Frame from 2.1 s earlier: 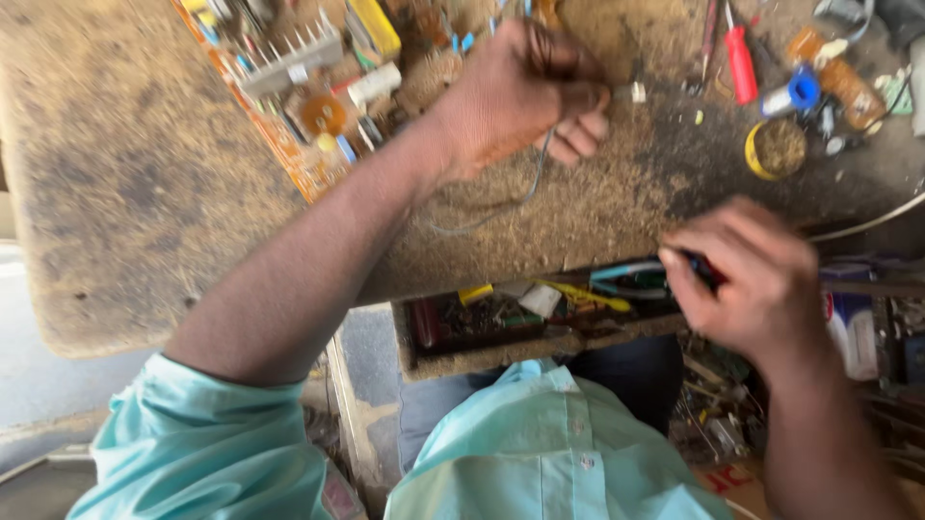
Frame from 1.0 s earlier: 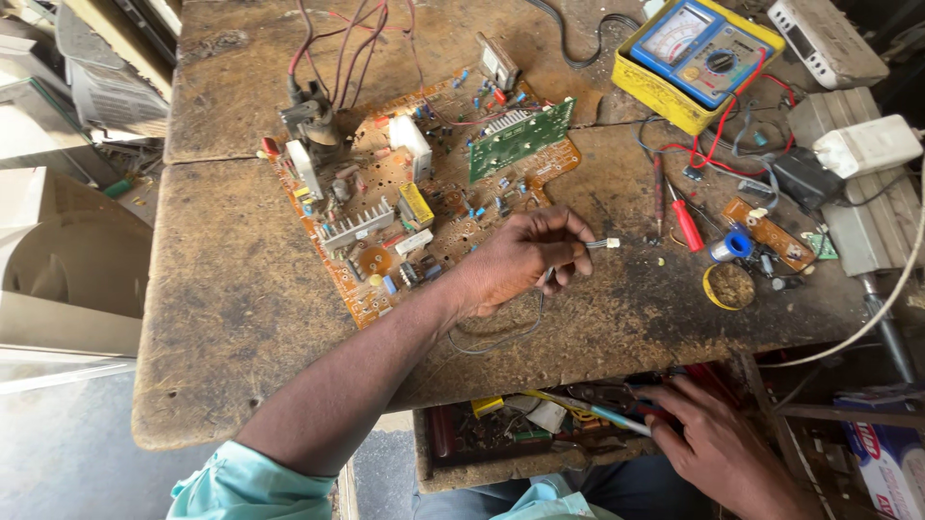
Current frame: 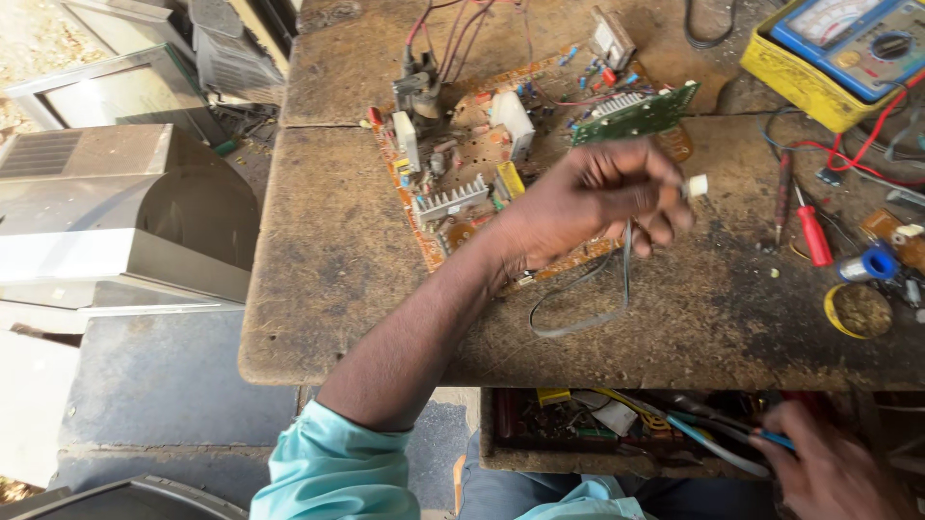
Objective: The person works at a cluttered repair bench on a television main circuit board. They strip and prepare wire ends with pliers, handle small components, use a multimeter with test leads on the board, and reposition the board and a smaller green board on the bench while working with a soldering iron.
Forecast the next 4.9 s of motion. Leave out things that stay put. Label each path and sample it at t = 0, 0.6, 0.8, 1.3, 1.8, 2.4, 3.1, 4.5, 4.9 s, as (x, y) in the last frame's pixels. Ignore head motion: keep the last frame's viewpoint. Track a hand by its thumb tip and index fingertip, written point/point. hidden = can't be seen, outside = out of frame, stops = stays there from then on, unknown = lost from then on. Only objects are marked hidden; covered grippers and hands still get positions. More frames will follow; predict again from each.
thin grey ribbon wire: (614, 315) (636, 331) (638, 330) (644, 315) (638, 316) stops
blue and red handled wire stripper: (744, 430) (829, 393) (850, 336) (743, 248) (726, 247) stops
small white wire connector: (698, 185) (720, 240) (706, 216) (698, 199) stops
left hand: (660, 197)/(679, 194) (701, 251)/(740, 225) (692, 238)/(723, 217) (677, 223)/(712, 190) (671, 225)/(708, 194) stops
right hand: (768, 452)/(774, 434) (809, 420)/(811, 390) (780, 348)/(798, 324) (744, 265)/(753, 220) (722, 261)/(728, 224) (709, 263)/(718, 237) (706, 260)/(710, 231) (703, 257)/(698, 237) (707, 262)/(708, 245)

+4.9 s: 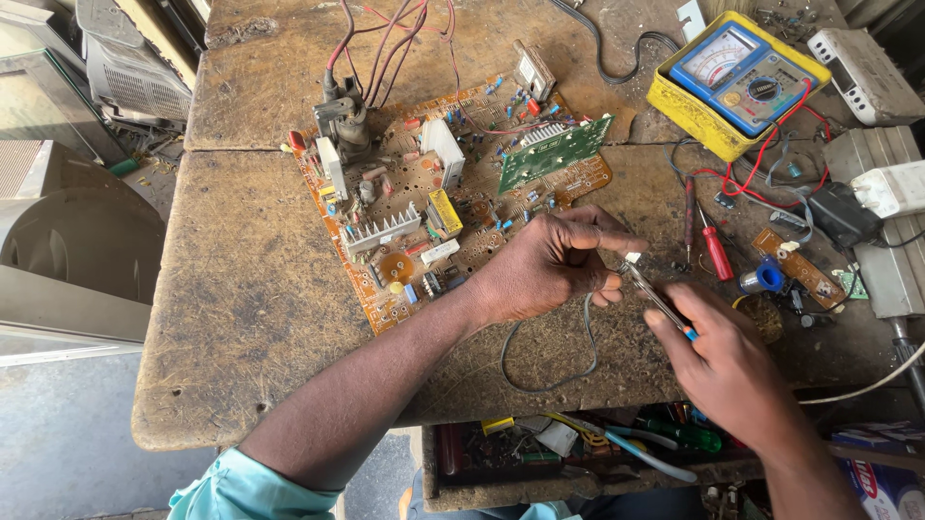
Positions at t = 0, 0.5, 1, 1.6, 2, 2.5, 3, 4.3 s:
thin grey ribbon wire: (582, 374) (591, 380) (580, 388) (559, 379) (569, 385) (572, 371) (570, 375) (563, 374)
blue and red handled wire stripper: (663, 303) (697, 256) (782, 263) (686, 273) (680, 288) (684, 290) (655, 308) (676, 289)
small white wire connector: (633, 257) (683, 253) (727, 250) hidden hidden hidden hidden hidden
left hand: (617, 280)/(648, 252) (625, 288)/(660, 259) (604, 291)/(622, 263) (599, 291)/(607, 274) (605, 296)/(612, 266) (600, 281)/(611, 254) (592, 268)/(601, 246) (595, 283)/(611, 250)
right hand: (650, 315)/(649, 296) (642, 274)/(661, 251) (725, 271)/(750, 255) (624, 279)/(630, 262) (631, 301)/(646, 281) (625, 297)/(643, 278) (602, 311)/(618, 294) (623, 286)/(644, 274)

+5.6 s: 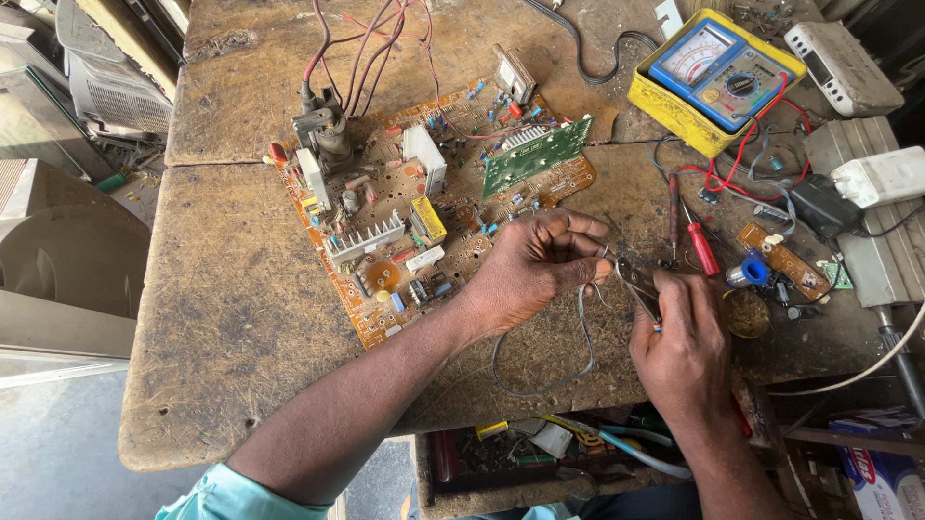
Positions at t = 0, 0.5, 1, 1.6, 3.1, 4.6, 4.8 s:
thin grey ribbon wire: (578, 374) (579, 375) (585, 375) hidden (545, 349) stops
blue and red handled wire stripper: (643, 300) (642, 300) (638, 296) (624, 283) (680, 272) (636, 281) (636, 280)
left hand: (602, 270)/(606, 237) (602, 268)/(606, 239) (596, 270)/(609, 263) (626, 293)/(571, 277) (588, 237)/(589, 238) (598, 251)/(602, 250) (597, 250)/(602, 250)
right hand: (644, 302)/(653, 273) (638, 302)/(652, 288) (641, 304)/(651, 286) (623, 295)/(634, 281) (648, 290)/(655, 261) (636, 295)/(651, 254) (636, 300)/(649, 256)

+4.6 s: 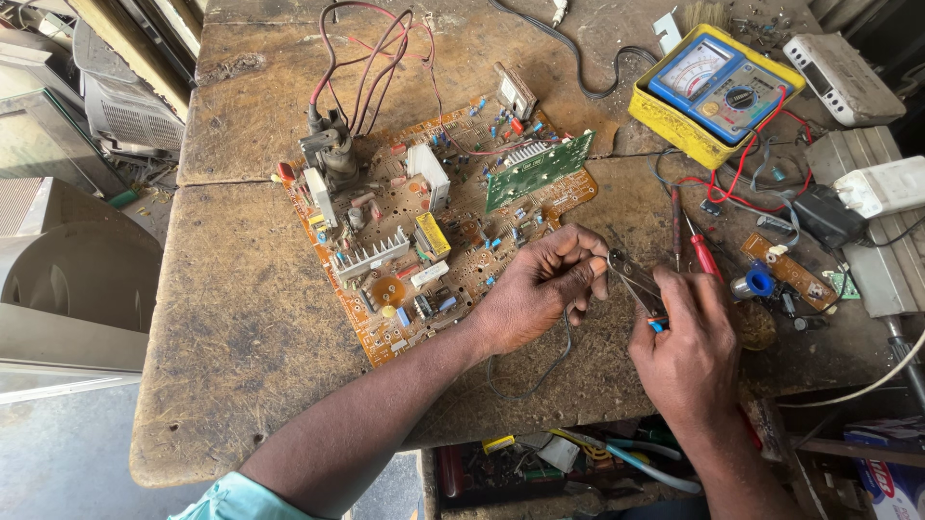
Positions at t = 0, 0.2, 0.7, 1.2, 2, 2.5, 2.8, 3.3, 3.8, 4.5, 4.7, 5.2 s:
thin grey ribbon wire: (552, 365) (552, 364) (551, 362) (590, 279) (555, 367) (562, 370) (567, 373) (571, 381) (574, 372) stops
blue and red handled wire stripper: (642, 296) (641, 295) (636, 293) (638, 302) (683, 311) (706, 295) (708, 304) (685, 290) (656, 302) (645, 300) stops
left hand: (602, 267)/(607, 266) (602, 266)/(606, 265) (606, 263)/(607, 264) (625, 312)/(579, 293) (591, 270)/(607, 263) (595, 274)/(597, 264) (593, 274)/(605, 263) (605, 294)/(604, 286) (602, 275)/(609, 275) (597, 265)/(613, 265) stops
right hand: (642, 310)/(656, 269) (642, 314)/(654, 271) (642, 312)/(651, 280) (629, 311)/(637, 299) (688, 303)/(667, 291) (666, 308)/(675, 287) (671, 305)/(686, 289) (636, 289)/(658, 278) (642, 292)/(663, 263) (641, 302)/(657, 264) (641, 304)/(654, 267) (640, 302)/(649, 280)

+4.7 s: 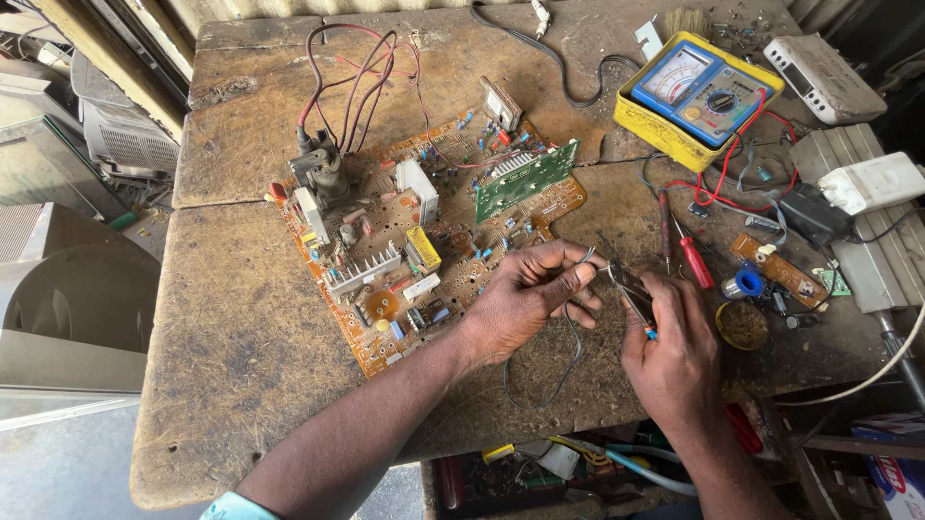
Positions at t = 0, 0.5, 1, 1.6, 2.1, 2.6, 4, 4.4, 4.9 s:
thin grey ribbon wire: (567, 376) (566, 376) (565, 379) (585, 271) (564, 292) (545, 381) (503, 407) (497, 409) (518, 400)
blue and red handled wire stripper: (636, 303) (635, 303) (631, 302) (631, 302) (660, 287) (696, 307) (660, 345) stops
dark power cord with orange plug: hidden hidden hidden hidden hidden hidden (814, 447) (780, 455) (746, 465)
left hand: (585, 272)/(604, 268) (585, 272)/(603, 268) (584, 271)/(601, 269) (612, 315)/(597, 276) (587, 288)/(548, 299) (584, 268)/(592, 259) (570, 290)/(575, 283) (564, 297)/(571, 280) (589, 288)/(586, 262)
right hand: (632, 308)/(642, 271) (630, 306)/(638, 284) (631, 311)/(640, 287) (629, 309)/(635, 293) (637, 297)/(647, 305) (715, 287)/(689, 279) (793, 489)/(808, 481) (729, 453)/(733, 419) (733, 463)/(731, 445)

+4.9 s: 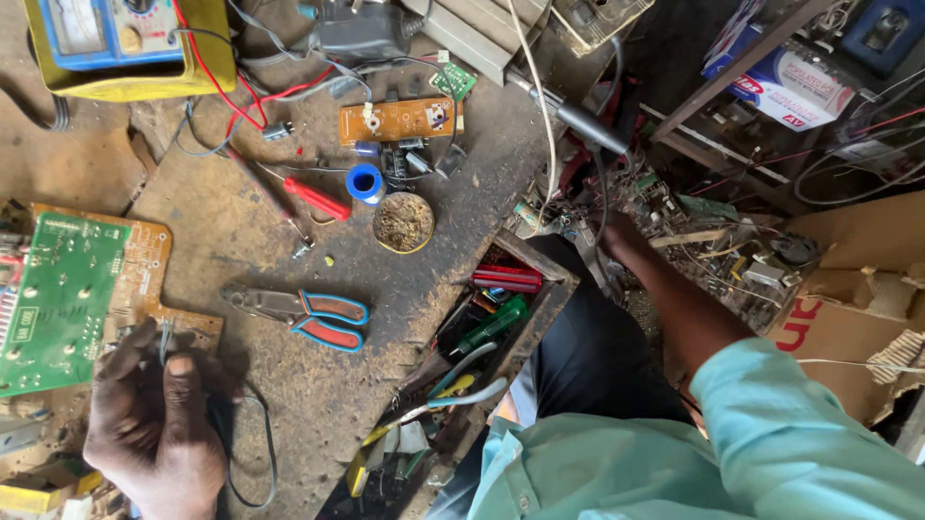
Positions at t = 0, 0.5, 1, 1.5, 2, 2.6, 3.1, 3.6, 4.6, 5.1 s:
thin grey ribbon wire: (273, 469) (302, 512) stops
dark power cord with orange plug: (601, 217) (740, 202) (743, 302) (731, 293) (701, 303) (698, 354) (719, 353) (762, 278) outside outside
left hand: (180, 360)/(159, 333) (327, 408)/(156, 372) (754, 436)/(714, 342) (747, 333)/(737, 328) (725, 341)/(731, 332) (687, 367)/(687, 374) (697, 383)/(687, 392) (689, 373)/(669, 371) (634, 343)/(616, 348) (625, 332)/(609, 346)
right hand: (592, 225)/(582, 211) (724, 230)/(714, 208) (744, 329)/(746, 305) (736, 278)/(723, 290) (696, 275)/(678, 283) (709, 333)/(710, 344) (715, 331)/(718, 336) (772, 257)/(766, 243) outside outside

